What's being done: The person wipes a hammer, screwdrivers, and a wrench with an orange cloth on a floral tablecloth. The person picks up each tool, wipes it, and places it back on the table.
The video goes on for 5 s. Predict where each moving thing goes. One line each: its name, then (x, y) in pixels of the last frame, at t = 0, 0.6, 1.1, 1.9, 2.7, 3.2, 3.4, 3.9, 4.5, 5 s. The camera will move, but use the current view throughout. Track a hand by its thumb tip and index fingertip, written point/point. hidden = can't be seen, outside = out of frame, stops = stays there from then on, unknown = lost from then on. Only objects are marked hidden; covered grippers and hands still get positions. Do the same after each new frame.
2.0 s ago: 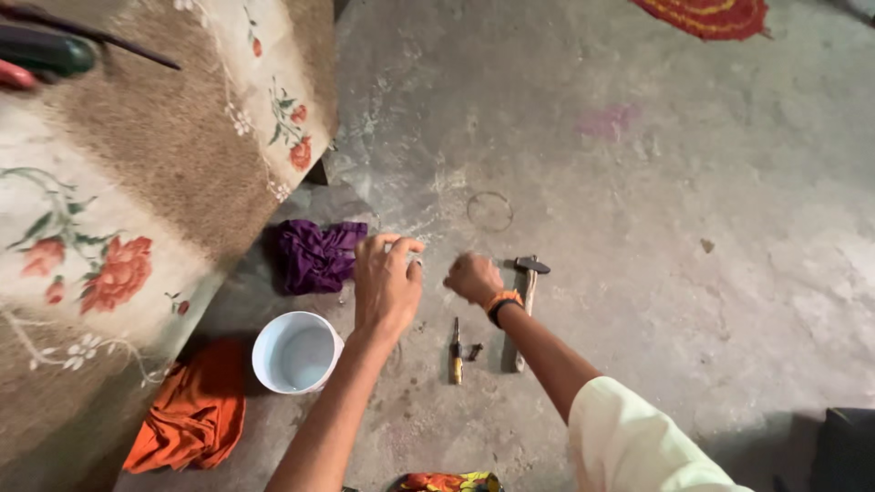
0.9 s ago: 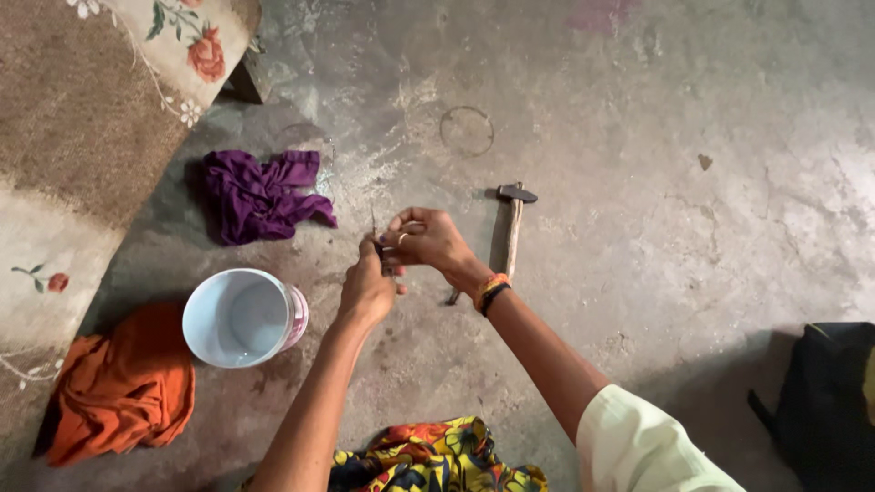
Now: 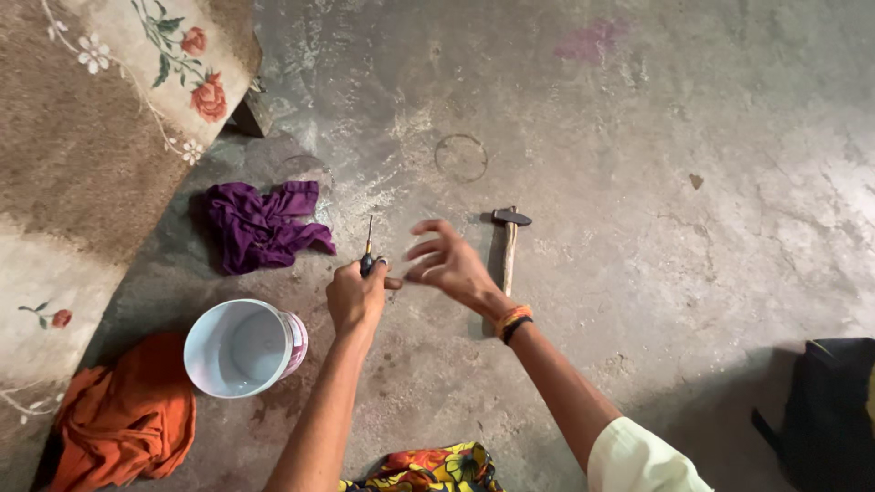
wooden-handled hammer: (509, 260) (504, 253) (459, 219) outside hidden hidden hidden hidden hidden hidden
small yellow and black screwdriver: (366, 264) (349, 261) (352, 265) outside outside hidden hidden hidden hidden hidden
orange cloth: (126, 417) (126, 417) (126, 417) (126, 417) (126, 417) (126, 417) (126, 417) (126, 417) (126, 417) outside
left hand: (383, 262)/(382, 277) (368, 257)/(375, 266) (375, 253)/(362, 256) outside outside outside unknown
right hand: (415, 274)/(420, 240) (495, 262)/(492, 283) (457, 258)/(459, 262) outside/(15, 368) outside outside unknown

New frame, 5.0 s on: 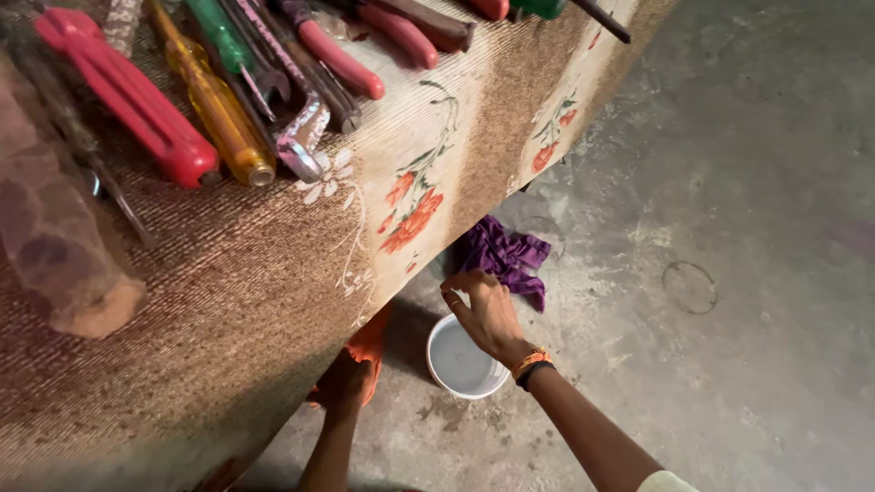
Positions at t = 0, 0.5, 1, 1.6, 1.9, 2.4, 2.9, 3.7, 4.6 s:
wooden-handled hammer: (27, 184) (27, 184) (27, 184) (27, 184) (27, 184) (381, 246) (357, 215) (290, 190) (268, 218)
orange cloth: (358, 355) (430, 320) (487, 259) (409, 247) (422, 223) (419, 227) (399, 202) (327, 212) (381, 160)
left hand: (371, 356)/(344, 343) (419, 339)/(421, 312) (466, 250)/(460, 219) (385, 248)/(380, 227) (351, 239)/(357, 241) (284, 213)/(284, 218) (257, 191)/(261, 193) (269, 159)/(297, 158) (269, 222)/(261, 183)
right hand: (451, 295)/(448, 288) (446, 296)/(440, 284) (514, 244)/(487, 225) (412, 227)/(418, 212) (418, 217)/(415, 196) (375, 217)/(404, 230) (343, 183)/(381, 203) (279, 152)/(310, 171) (427, 106)/(411, 123)

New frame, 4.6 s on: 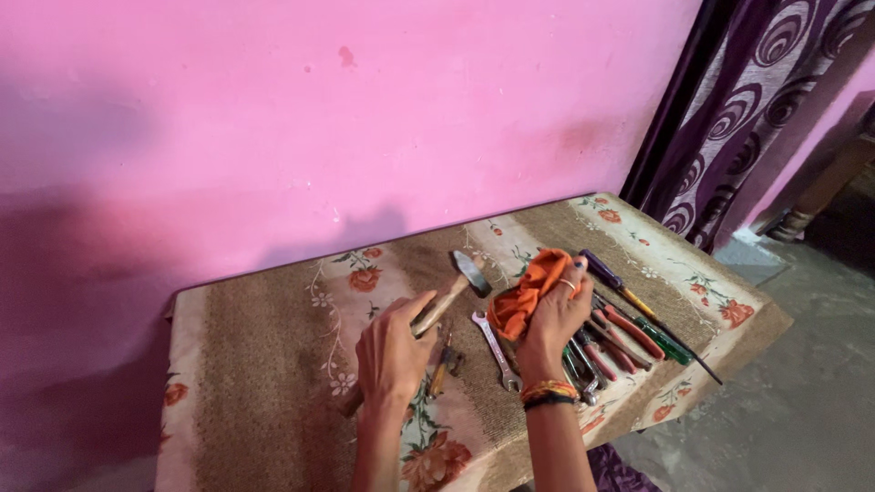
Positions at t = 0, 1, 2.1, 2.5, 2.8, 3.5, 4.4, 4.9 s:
wooden-handled hammer: (422, 323) (395, 321) (387, 314) (393, 314) (392, 320) (413, 308) (417, 310) (420, 321)
orange cloth: (528, 292) (475, 300) (468, 294) (477, 298) (469, 300) (491, 300) (492, 312) (474, 282)
left hand: (428, 330)/(427, 296) (421, 326)/(423, 297) (409, 322)/(407, 290) (409, 316)/(406, 293) (416, 315)/(413, 302) (430, 316)/(430, 288) (410, 308)/(422, 280) (433, 318)/(428, 335)
right hand: (583, 261)/(559, 266) (468, 290)/(484, 269) (480, 267)/(477, 261) (481, 261)/(470, 274) (469, 271)/(468, 265) (510, 273)/(483, 278) (499, 269)/(478, 276) (465, 263)/(486, 255)

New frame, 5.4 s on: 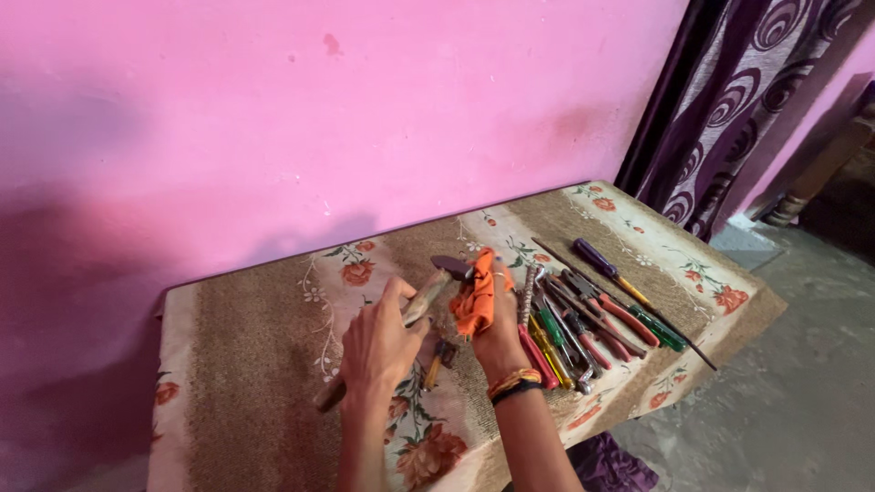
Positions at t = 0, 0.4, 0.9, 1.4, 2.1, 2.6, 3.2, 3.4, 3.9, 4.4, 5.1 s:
wooden-handled hammer: (405, 318) (408, 312) (405, 316) (401, 317) (414, 326) (418, 319) (415, 313) (412, 321) (381, 321) (359, 340) (359, 327)
orange cloth: (477, 294) (474, 264) (470, 299) (466, 284) (472, 271) (489, 282) (476, 270) (473, 283) (452, 287) (414, 284) (421, 283)
left hand: (422, 322)/(407, 306) (428, 314)/(413, 291) (419, 316)/(408, 301) (422, 317)/(410, 309) (425, 306)/(435, 332) (441, 316)/(439, 319) (427, 297)/(433, 317) (430, 306)/(431, 317) (399, 301)/(400, 300) (394, 316)/(390, 304) (381, 312)/(386, 312)
right hand: (494, 262)/(476, 265) (469, 249)/(491, 235) (492, 268)/(465, 276) (484, 252)/(465, 263) (471, 251)/(472, 252) (503, 259)/(483, 264) (488, 246)/(494, 243) (481, 256)/(477, 259) (455, 257)/(449, 275) (406, 269)/(428, 251) (410, 268)/(419, 260)

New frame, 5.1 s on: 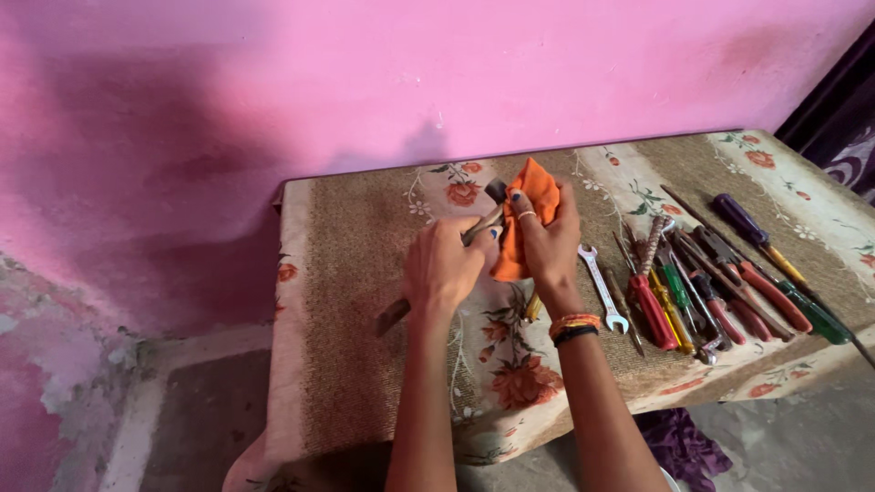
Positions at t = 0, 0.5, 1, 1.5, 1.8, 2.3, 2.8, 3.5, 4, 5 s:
wooden-handled hammer: (454, 247) (451, 241) (446, 239) (452, 238) (443, 238) (438, 236) (430, 239) (426, 236) (430, 237) (436, 234)
orange cloth: (528, 212) (532, 216) (522, 210) (538, 216) (514, 208) (528, 213) (520, 210) (500, 204) (515, 205) (524, 209)
left hand: (480, 236)/(483, 237) (479, 232)/(477, 212) (468, 236)/(467, 232) (471, 236)/(468, 236) (464, 238)/(453, 252) (462, 232)/(457, 239) (451, 223)/(451, 235) (450, 225)/(447, 214) (452, 225)/(455, 222) (456, 230)/(456, 212)
right hand: (519, 194)/(530, 186) (548, 187)/(533, 188) (522, 196)/(533, 192) (548, 188)/(540, 188) (508, 197)/(529, 180) (538, 185)/(529, 177) (525, 185)/(516, 171) (501, 176)/(497, 176) (509, 186)/(504, 187) (520, 181)/(512, 182)

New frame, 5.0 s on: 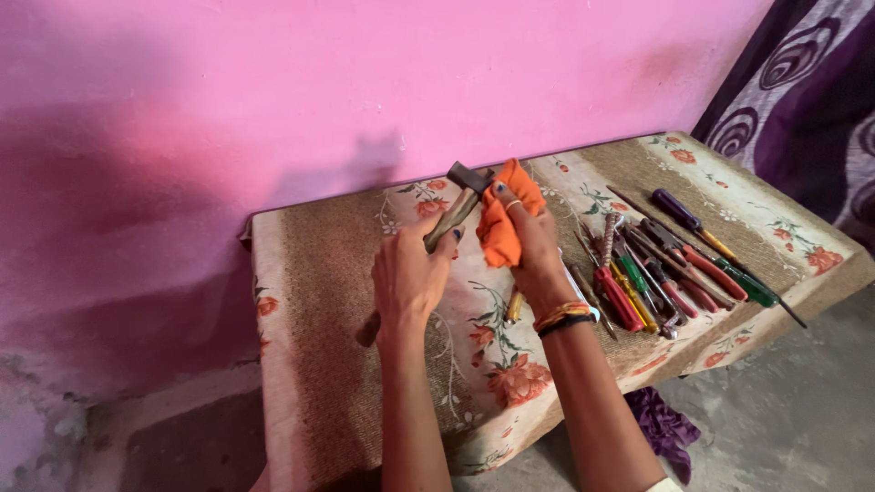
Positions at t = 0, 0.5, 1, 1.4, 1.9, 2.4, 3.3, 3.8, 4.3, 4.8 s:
wooden-handled hammer: (428, 245) (425, 248) (421, 249) (411, 254) (413, 257) (413, 252) (427, 254) (440, 260) (444, 260) (440, 253)
orange cloth: (507, 213) (494, 212) (488, 213) (484, 215) (481, 216) (495, 214) (505, 212) (513, 211) (520, 218) (511, 203)
left hand: (447, 239)/(444, 222) (450, 239)/(441, 236) (445, 238)/(436, 219) (440, 238)/(417, 225) (432, 240)/(424, 242) (432, 239)/(428, 238) (445, 240)/(445, 257) (456, 245)/(458, 261) (469, 249)/(457, 237) (464, 228)/(466, 235)
right hand: (501, 187)/(492, 190) (489, 204)/(493, 189) (486, 207)/(487, 188) (476, 195)/(473, 191) (471, 197)/(474, 192) (503, 184)/(499, 182) (506, 188)/(505, 186) (509, 187)/(507, 181) (523, 195)/(509, 193) (512, 178)/(500, 176)

